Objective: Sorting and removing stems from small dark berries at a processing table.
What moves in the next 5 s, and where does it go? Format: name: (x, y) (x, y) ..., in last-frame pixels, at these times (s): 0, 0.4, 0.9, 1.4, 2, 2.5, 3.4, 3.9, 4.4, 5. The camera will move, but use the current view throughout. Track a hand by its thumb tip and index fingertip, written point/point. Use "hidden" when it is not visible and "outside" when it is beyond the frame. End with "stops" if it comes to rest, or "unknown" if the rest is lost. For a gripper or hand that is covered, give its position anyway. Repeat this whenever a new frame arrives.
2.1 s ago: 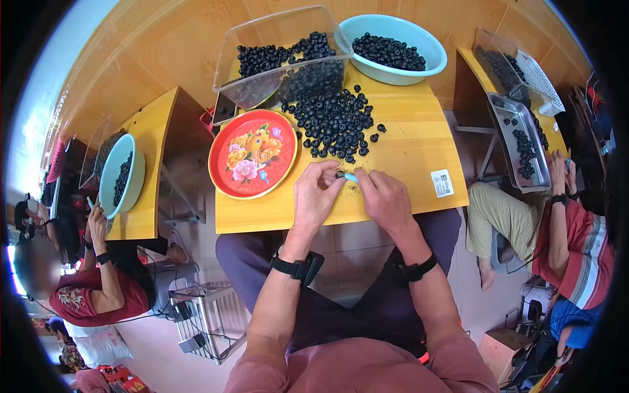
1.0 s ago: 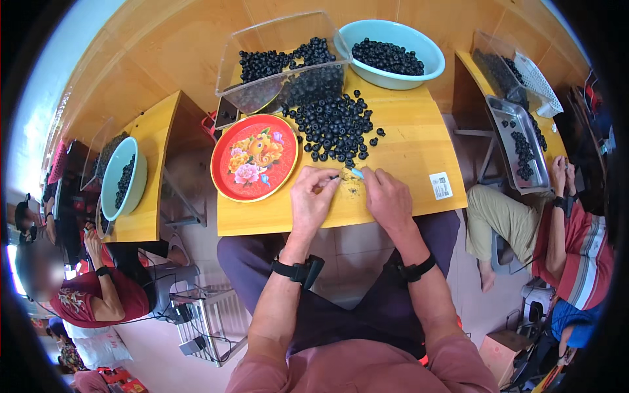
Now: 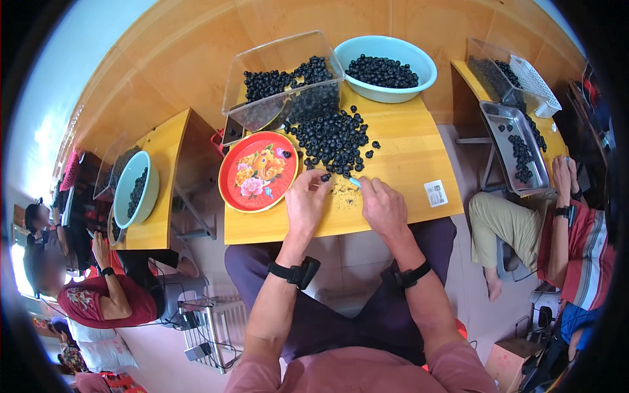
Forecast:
small light-blue knife: (355, 182) (355, 183) (349, 190) (349, 190) (355, 185) (355, 184) (353, 183) (354, 184) (351, 190) (349, 193)
small dark berry: (325, 178) (328, 184) (339, 188) (339, 188) (337, 187) (318, 177) (283, 158) stops
left hand: (329, 184)/(324, 174) (333, 189)/(331, 178) (342, 193)/(335, 179) (342, 193)/(336, 180) (341, 191)/(337, 182) (322, 183)/(317, 176) (329, 191)/(323, 184) (335, 190)/(330, 179) (343, 193)/(335, 181) (341, 193)/(334, 182)

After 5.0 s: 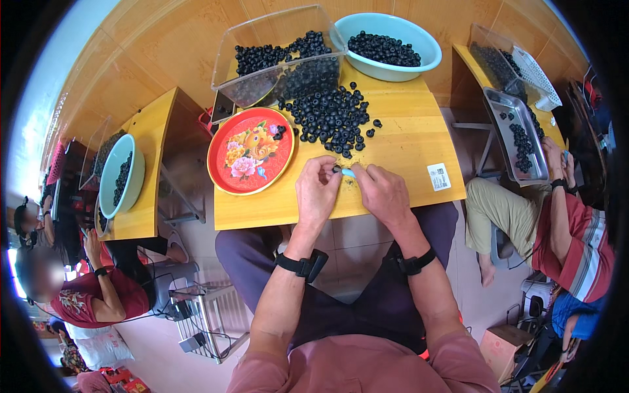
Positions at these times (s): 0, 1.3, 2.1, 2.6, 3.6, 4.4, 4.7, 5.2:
small light-blue knife: (348, 173) (353, 167) (359, 160) (358, 160) (353, 170) (351, 169) (355, 163) (361, 160)
small dark berry: (336, 169) (334, 167) (253, 140) stops
small dark berry: hidden hidden hidden (326, 153) (338, 164) (339, 166) (334, 164) (329, 163)
left hand: (339, 173)/(332, 161) (337, 172)/(330, 160) (310, 149)/(309, 135) (330, 158)/(322, 154) (342, 168)/(338, 159) (342, 170)/(333, 158) (338, 168)/(328, 157) (334, 165)/(331, 158)
right hand: (362, 179)/(357, 168) (366, 175)/(362, 165) (371, 171)/(369, 161) (370, 171)/(368, 159) (368, 177)/(361, 165) (366, 177)/(360, 166) (369, 174)/(364, 162) (372, 172)/(368, 161)

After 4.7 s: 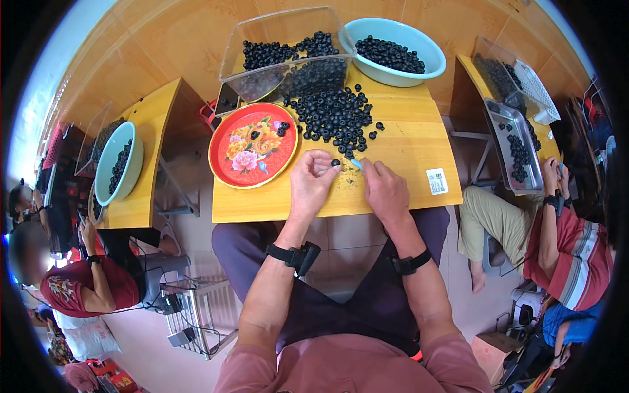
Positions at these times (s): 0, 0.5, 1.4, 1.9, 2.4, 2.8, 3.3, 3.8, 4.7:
small light-blue knife: (356, 164) (362, 161) (365, 159) (367, 155) (374, 151) (374, 153) (368, 159) (364, 170) (375, 168)
small dark berry: (335, 163) (330, 162) (273, 139) stops
left hand: (339, 168)/(330, 156) (335, 165)/(333, 157) (346, 159)/(343, 152) (342, 163)/(339, 151) (345, 161)/(340, 152) (344, 159)/(341, 150) (337, 167)/(338, 160) (335, 177)/(335, 168) (345, 173)/(344, 166)
right hand: (369, 176)/(365, 163) (372, 174)/(369, 162) (374, 170)/(375, 163) (374, 166)/(374, 158) (378, 158)/(380, 156) (379, 159)/(381, 156) (377, 168)/(377, 161) (373, 180)/(371, 168) (379, 175)/(379, 164)

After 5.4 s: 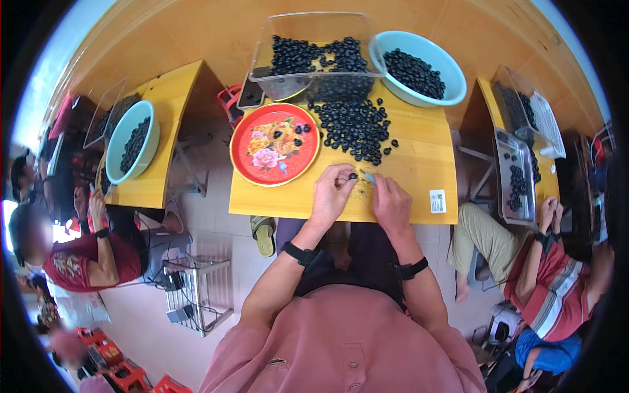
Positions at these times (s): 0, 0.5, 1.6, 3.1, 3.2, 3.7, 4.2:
small dark berry: (353, 176) (352, 177) (348, 176) (307, 134) stops
left hand: (354, 181)/(352, 171) (352, 181)/(349, 168) (349, 181)/(348, 173) (343, 172)/(342, 162) (346, 173)/(345, 166) (352, 175)/(348, 164) (352, 179)/(350, 166)

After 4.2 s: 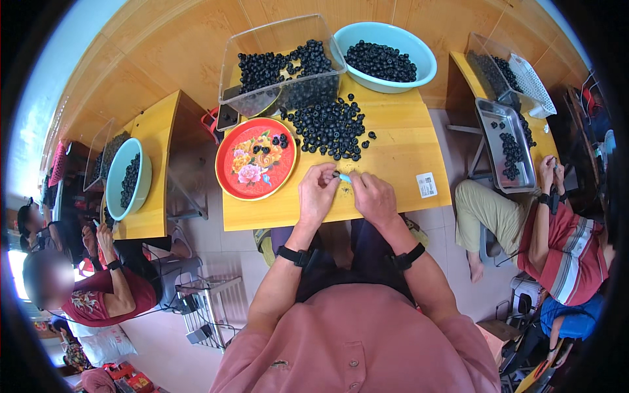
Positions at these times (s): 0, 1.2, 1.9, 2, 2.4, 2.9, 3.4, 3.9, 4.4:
small dark berry: (335, 174) (290, 158) (288, 152) stops
small dark berry: hidden hidden (324, 156) (324, 156) (325, 167) (331, 173) (333, 175) (329, 172) (328, 173)
left hand: (337, 179)/(332, 166) (295, 162)/(291, 154) (326, 161)/(321, 153) (326, 161)/(321, 154) (328, 172)/(325, 164) (333, 177)/(327, 166) (335, 180)/(331, 166) (332, 176)/(325, 165) (331, 176)/(327, 168)

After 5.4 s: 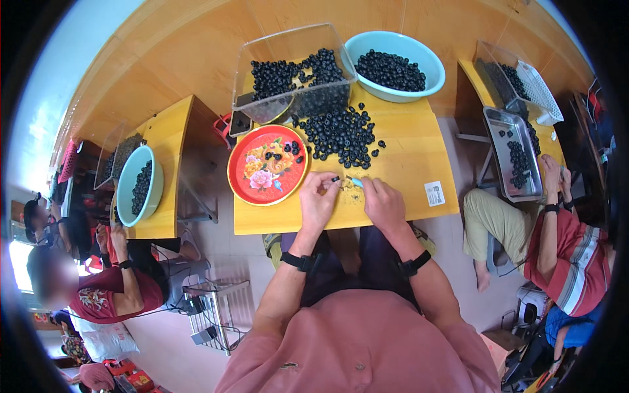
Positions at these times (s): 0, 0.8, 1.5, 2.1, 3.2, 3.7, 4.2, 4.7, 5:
small dark berry: (335, 179) (281, 136) stops
small dark berry: hidden hidden (333, 179) (342, 182) (344, 184) (344, 184) (341, 183) (304, 166) hidden
left hand: (338, 183)/(332, 175) (321, 164)/(316, 156) (336, 181)/(333, 172) (344, 186)/(338, 175) (346, 188)/(338, 174) (346, 188)/(340, 177) (344, 187)/(337, 176) (309, 172)/(306, 163) (320, 163)/(325, 153)

